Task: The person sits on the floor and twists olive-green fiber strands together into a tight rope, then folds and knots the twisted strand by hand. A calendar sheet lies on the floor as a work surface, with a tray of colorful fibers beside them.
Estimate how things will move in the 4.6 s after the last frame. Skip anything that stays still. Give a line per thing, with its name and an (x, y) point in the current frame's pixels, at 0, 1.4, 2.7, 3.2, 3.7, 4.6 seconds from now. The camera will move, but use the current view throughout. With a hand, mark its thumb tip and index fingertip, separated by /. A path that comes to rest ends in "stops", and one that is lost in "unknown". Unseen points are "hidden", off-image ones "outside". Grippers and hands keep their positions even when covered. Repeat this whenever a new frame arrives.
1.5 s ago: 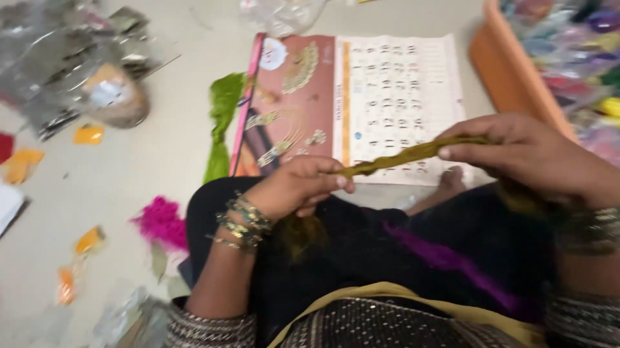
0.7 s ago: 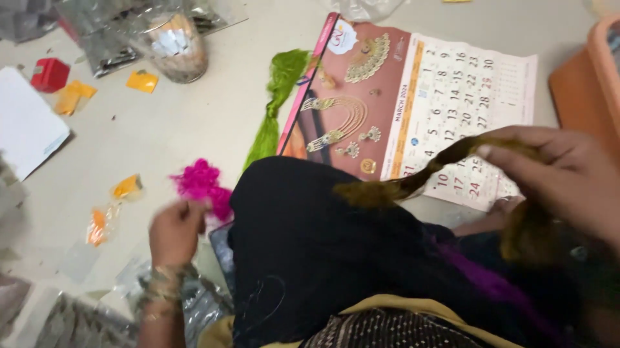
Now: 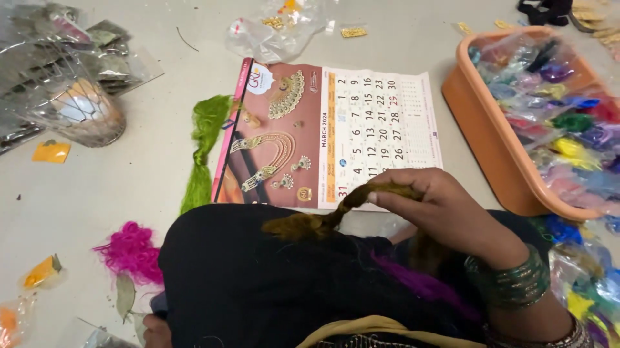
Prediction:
olive-green fiber bundle: (368, 193) (374, 198) (372, 213) (378, 223) (364, 201) (377, 193)
left hand: (173, 303)/(159, 321) (181, 312)/(150, 333) (155, 262)/(142, 243) (345, 258)/(352, 273) (310, 242)/(318, 258) (314, 252)/(320, 215)
right hand: (375, 197)/(354, 192) (389, 205)/(375, 198) (390, 212)/(374, 206) unknown

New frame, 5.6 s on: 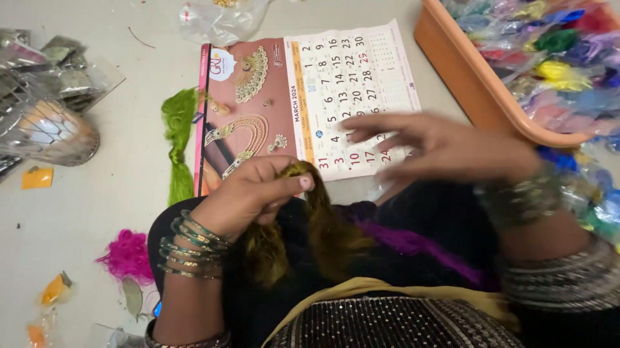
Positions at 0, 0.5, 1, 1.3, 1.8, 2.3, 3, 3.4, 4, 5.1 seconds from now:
olive-green fiber bundle: (305, 179) (320, 170) (319, 163) (275, 187) (305, 180) (316, 183) (297, 161) (341, 188) (327, 180) (343, 193)
left hand: (305, 179)/(307, 186) (271, 202)/(275, 206) (252, 190)/(256, 209) (287, 171)/(290, 188) (261, 198)/(260, 219) (323, 229)/(330, 169) (266, 158)/(290, 160) (323, 188)/(352, 203) (311, 187)/(333, 198) (333, 199)/(334, 183)
right hand: (377, 165)/(350, 119) (377, 161)/(361, 168) (424, 135)/(404, 141) (345, 166)/(324, 113) (348, 173)/(333, 180) (334, 168)/(314, 169) (359, 217)/(347, 188) (359, 176)/(339, 166) (352, 201)/(339, 197) (362, 197)/(357, 208)

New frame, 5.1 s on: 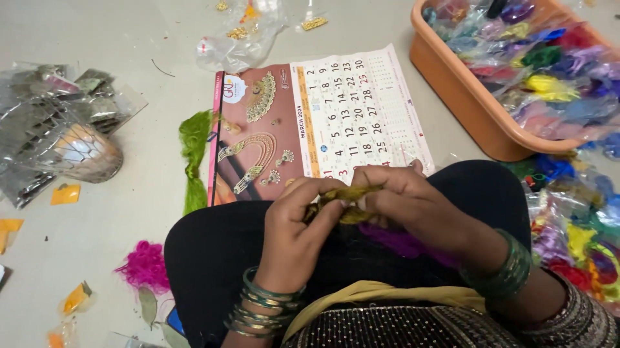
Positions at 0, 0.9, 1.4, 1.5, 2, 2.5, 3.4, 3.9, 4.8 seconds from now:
olive-green fiber bundle: (347, 198) (337, 189) (343, 191) (339, 191) (338, 201) (345, 202) (350, 195) (356, 185) (398, 118)
left hand: (338, 204)/(339, 189) (324, 190)/(337, 195) (335, 207)/(332, 200) (330, 204)/(333, 202) (329, 210)/(326, 205) (335, 212)/(330, 215) (332, 229)/(327, 200) (331, 213)/(343, 212) (328, 208)/(319, 183)
right hand: (364, 202)/(360, 212) (357, 205)/(345, 171) (371, 184)/(354, 180) (377, 175)/(360, 174) (355, 209)/(340, 174) (402, 178)/(389, 167) (384, 188)/(361, 177) (393, 170)/(371, 161) (427, 90)/(413, 86)

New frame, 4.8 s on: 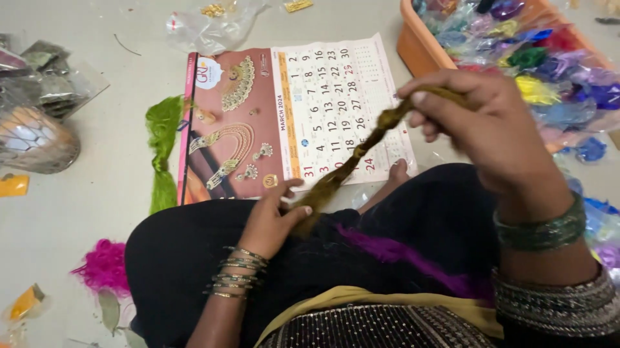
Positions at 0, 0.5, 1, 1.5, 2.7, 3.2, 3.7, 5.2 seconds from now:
olive-green fiber bundle: (387, 120) (376, 131) (360, 178) (366, 130) (321, 140) (403, 106) (372, 122) (429, 133)
left hand: (309, 210)/(300, 183) (348, 178)/(359, 183) (353, 180)/(357, 198) (315, 189)/(322, 195) (344, 176)/(325, 122) (310, 202)/(302, 172) (320, 182)/(322, 168) (395, 206)/(382, 178)
right hand: (423, 94)/(408, 87) (401, 120)/(383, 112) (362, 216)/(344, 152) (401, 117)/(389, 126) (335, 129)/(336, 117) (415, 100)/(418, 93) (391, 112)/(395, 104) (460, 123)/(462, 111)

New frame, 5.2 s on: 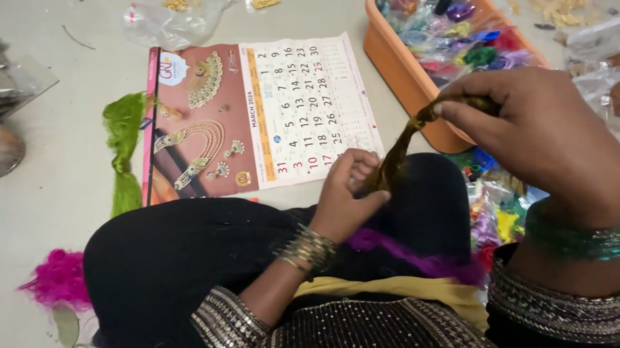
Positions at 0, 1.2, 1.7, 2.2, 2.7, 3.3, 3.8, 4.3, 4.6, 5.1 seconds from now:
olive-green fiber bundle: (418, 121) (365, 131) (362, 137) (381, 145) (368, 146) (377, 150) (385, 145) (385, 148) (382, 144) (382, 156)
left hand: (388, 192)/(374, 165) (325, 151)/(330, 150) (336, 156)/(347, 149) (318, 173)/(321, 164) (341, 165)/(345, 154) (345, 159)/(344, 151) (337, 168)/(346, 159) (320, 143)/(322, 139) (353, 165)/(361, 163) (341, 173)/(338, 163)
right hand: (448, 109)/(447, 99) (390, 116)/(396, 111) (386, 133)/(391, 126) (406, 130)/(410, 123) (388, 140)/(397, 132) (395, 136)/(406, 132) (404, 144)/(414, 137) (410, 134)/(414, 127) (402, 144)/(411, 137) (397, 157)/(408, 149)

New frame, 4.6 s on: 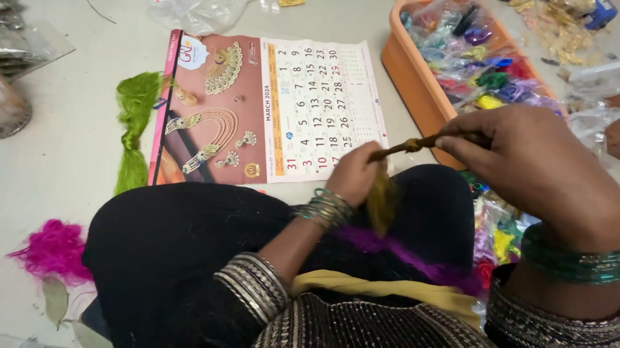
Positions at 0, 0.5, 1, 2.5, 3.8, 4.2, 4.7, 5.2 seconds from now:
olive-green fiber bundle: (413, 145) (406, 158) (413, 150) (433, 157) (444, 162) (456, 164) (447, 164) (470, 162)
left hand: (376, 163)/(383, 162) (356, 171)/(355, 161) (372, 181)/(370, 145) (385, 169)/(393, 150) (351, 178)/(354, 183) (368, 172)/(371, 164) (346, 174)/(348, 172) (316, 179)/(309, 182)
right hand: (442, 144)/(449, 140) (433, 157)/(442, 151) (441, 152)/(449, 150) (460, 147)/(465, 148) (483, 164)/(491, 157) (493, 160)/(496, 156) (486, 166)/(490, 161) (509, 159)/(506, 155)

